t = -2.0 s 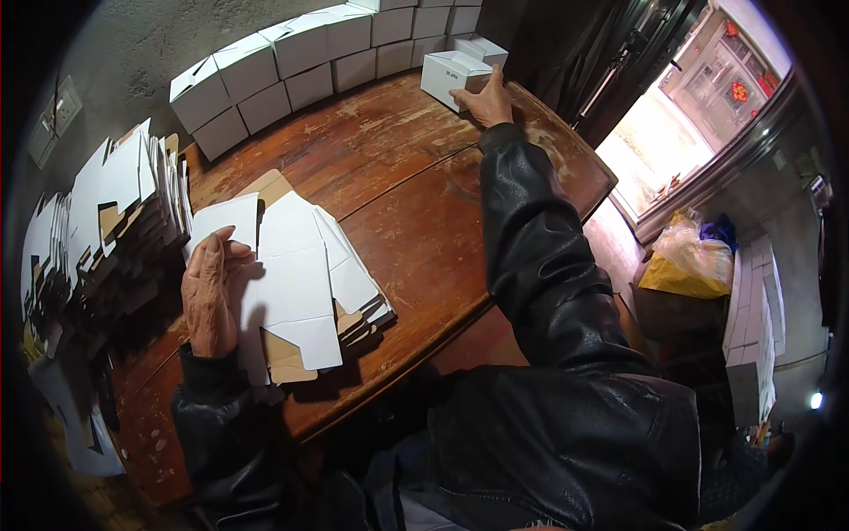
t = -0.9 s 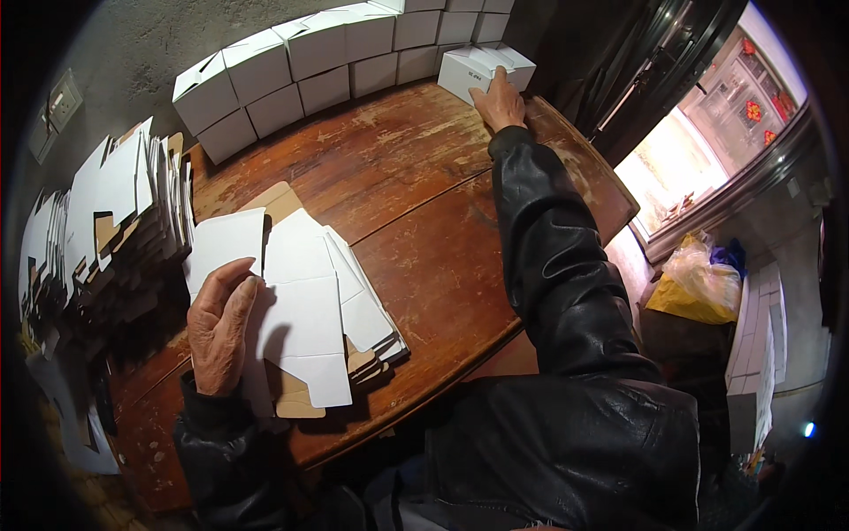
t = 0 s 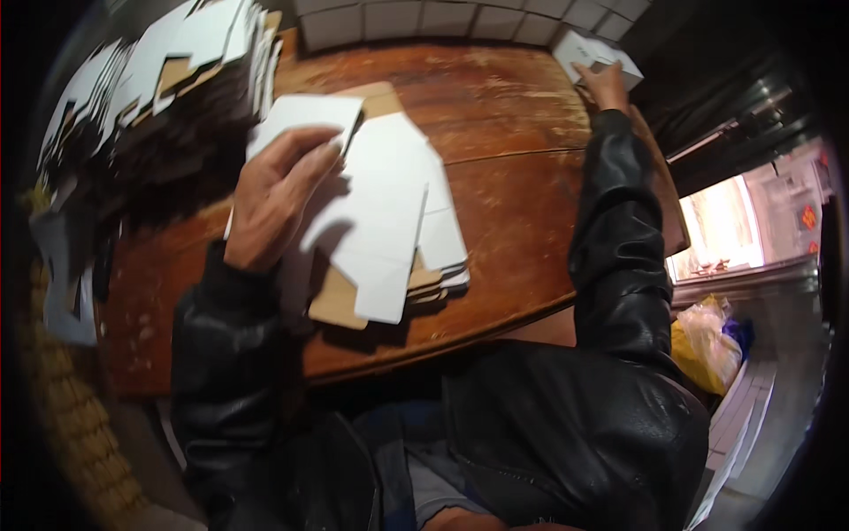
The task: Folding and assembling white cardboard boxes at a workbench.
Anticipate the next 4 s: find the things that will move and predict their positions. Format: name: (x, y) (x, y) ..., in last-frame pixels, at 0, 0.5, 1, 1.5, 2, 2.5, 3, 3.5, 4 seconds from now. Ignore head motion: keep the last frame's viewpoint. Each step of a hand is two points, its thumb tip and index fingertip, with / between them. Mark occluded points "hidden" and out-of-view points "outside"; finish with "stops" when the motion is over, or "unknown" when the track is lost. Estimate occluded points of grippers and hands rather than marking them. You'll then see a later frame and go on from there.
white cardboard box: (361, 202) (336, 202) (328, 203) (315, 214) (333, 191) (334, 192) (265, 202) (313, 194) (341, 177)
left hand: (330, 148)/(339, 136) (272, 129)/(251, 116) (307, 141)/(272, 108) (324, 128)/(231, 65) (372, 191)/(261, 50) (372, 232)/(263, 45) (186, 173)/(211, 42) (207, 171)/(255, 84) (306, 173)/(250, 49)
right hand: (578, 62)/(617, 62) (439, 104)/(441, 84) (359, 175)/(355, 105) (341, 165)/(344, 61) (427, 72)/(429, 26) (445, 73)/(426, 29) (527, 51)/(460, 22) (477, 89)/(404, 36) (358, 146)/(375, 75)

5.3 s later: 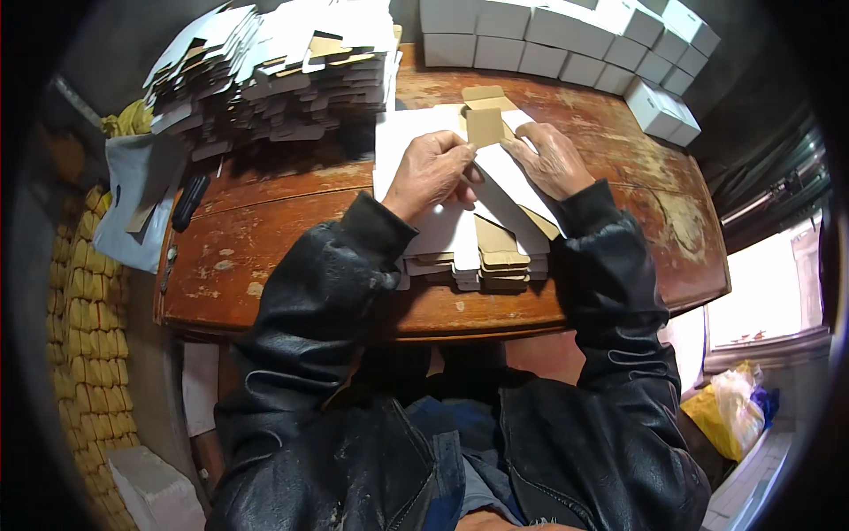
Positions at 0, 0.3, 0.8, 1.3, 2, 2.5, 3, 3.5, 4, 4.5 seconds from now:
white cardboard box: (504, 179) (519, 169) (520, 138) (514, 143) (496, 163) (495, 168) (495, 168) (491, 171) (492, 176) (488, 157)
left hand: (478, 146)/(475, 160) (474, 142)/(478, 154) (451, 100)/(460, 91) (464, 124)/(464, 77) (461, 109)/(443, 104) (466, 107)/(433, 102) (456, 105)/(449, 98) (444, 102)/(475, 108) (456, 107)/(461, 116) (439, 117)/(446, 91)
right hand: (509, 141)/(525, 138) (547, 122)/(562, 130) (576, 95)/(550, 85) (603, 120)/(558, 68) (547, 123)/(551, 106) (556, 105)/(543, 92) (552, 112)/(537, 101) (552, 110)/(529, 110) (550, 112)/(520, 119) (572, 121)/(528, 114)

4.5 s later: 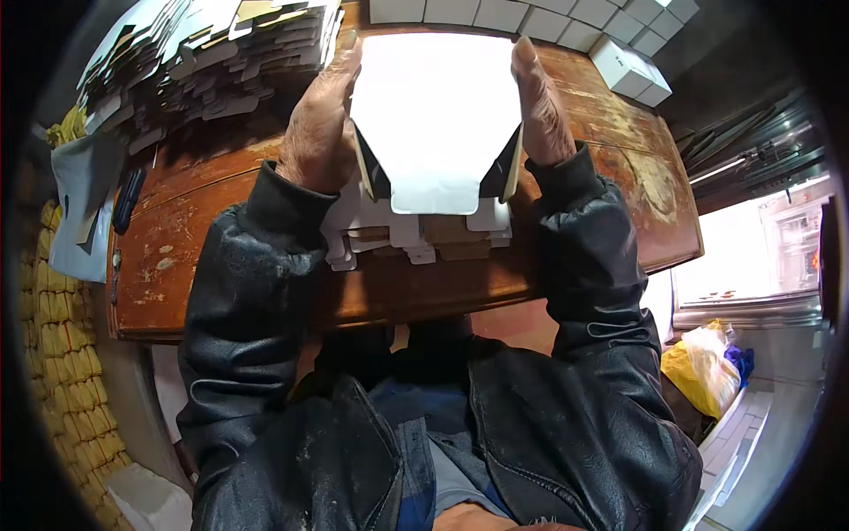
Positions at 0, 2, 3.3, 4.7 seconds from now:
white cardboard box: (435, 113) (413, 129) (424, 126) (420, 135)
left hand: (375, 71)/(385, 42) (338, 66)/(357, 29) (415, 70)/(396, 41) (388, 60)/(363, 71)
right hand: (535, 69)/(482, 65) (491, 77)/(506, 55) (471, 100)/(480, 50) (474, 108)/(471, 70)

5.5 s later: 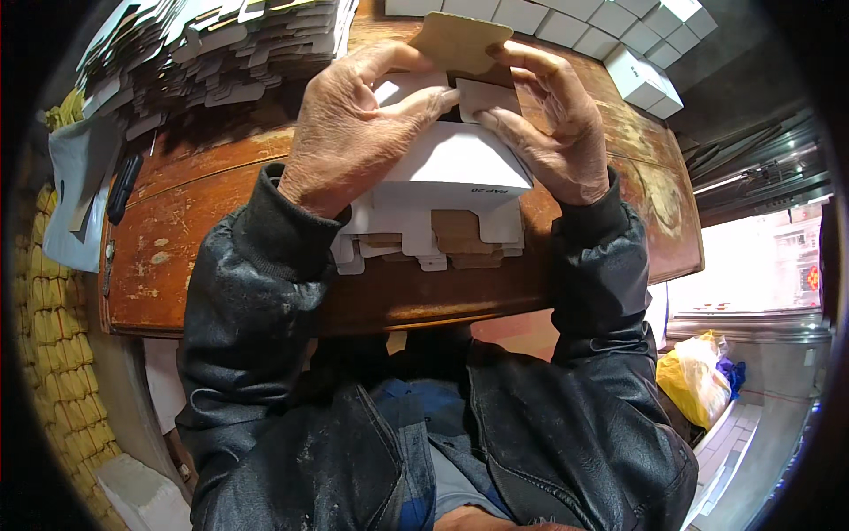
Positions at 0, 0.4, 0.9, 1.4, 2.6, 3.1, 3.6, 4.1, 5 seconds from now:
white cardboard box: (451, 139) (450, 143) (446, 145) (446, 146) (449, 150) (446, 137) (405, 140) (431, 116) (512, 53)
left hand: (446, 100)/(435, 70) (422, 100)/(423, 75) (386, 100)/(407, 75) (396, 85)/(425, 74) (418, 93)/(422, 74) (384, 74)/(400, 49) (363, 72)/(382, 56) (339, 38)/(391, 45) (426, 82)/(411, 60)
right hand: (482, 110)/(496, 60) (485, 110)/(501, 64) (484, 135)/(477, 87) (483, 134)/(469, 87) (481, 114)/(475, 81) (516, 65)/(475, 58) (489, 206)/(471, 85) (501, 159)/(494, 61) (562, 88)/(573, 38)

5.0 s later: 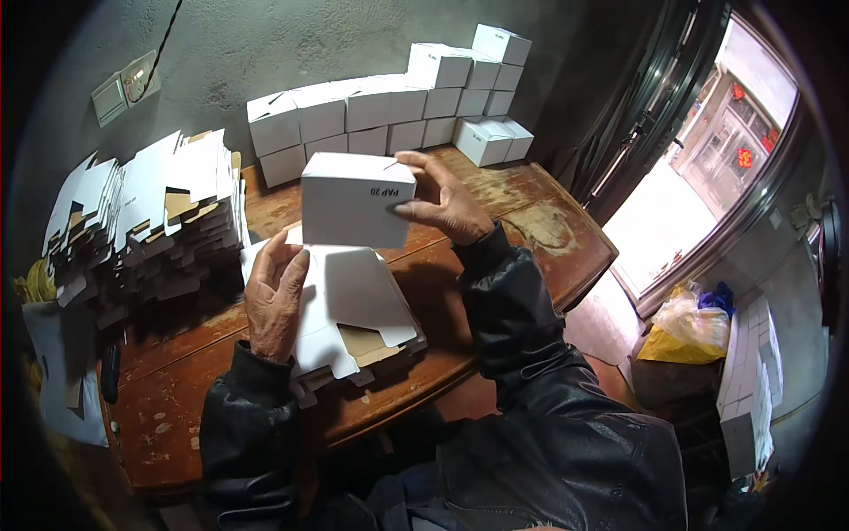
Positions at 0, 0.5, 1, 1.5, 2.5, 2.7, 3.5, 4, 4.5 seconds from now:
white cardboard box: (356, 200) (417, 115) (422, 65) (413, 68) (403, 69) hidden hidden hidden hidden
left hand: (304, 254)/(292, 235) (311, 261)/(301, 242) (321, 271)/(312, 252) (329, 279)/(319, 258) (324, 282)/(316, 259) (297, 261)/(287, 247) (259, 280)/(260, 268) (289, 252)/(257, 240) (300, 269)/(258, 223)
right hand: (395, 213)/(398, 158) (437, 124)/(465, 104) (415, 70)/(458, 54) (404, 72)/(444, 55) (404, 84)/(439, 61) (396, 109)/(407, 91) (360, 260)/(391, 253) (357, 247)/(362, 236) (368, 233)/(380, 159)

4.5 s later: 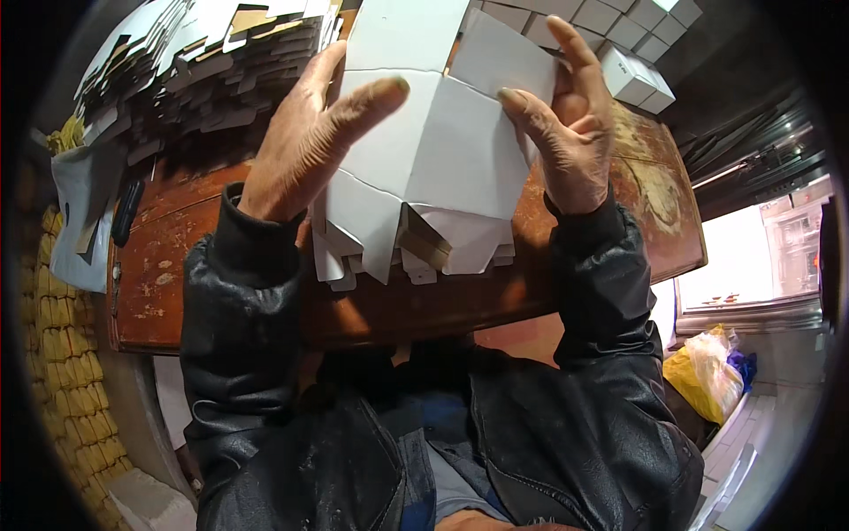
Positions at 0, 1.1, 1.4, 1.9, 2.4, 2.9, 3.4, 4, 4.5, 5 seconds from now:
white cardboard box: (431, 143) (437, 114) (389, 115) (458, 135) (408, 121) (417, 139) (419, 150) (429, 144) (427, 146) (405, 143)
left hand: (406, 100)/(351, 50) (346, 158)/(319, 25) (333, 175)/(344, 167) (411, 132)/(393, 32) (357, 65)/(377, 52) (342, 89)/(388, 59) (392, 139)/(371, 25) (415, 112)/(423, 51) (416, 118)/(423, 83) (322, 53)/(349, 55)
right hand: (509, 96)/(545, 23) (479, 204)/(529, 3) (573, 130)/(571, 45) (545, 86)/(536, 67) (471, 126)/(466, 98) (493, 115)/(517, 24) (491, 91)/(480, 55) (485, 90)/(485, 60) (468, 111)/(472, 67) (518, 106)/(457, 70)

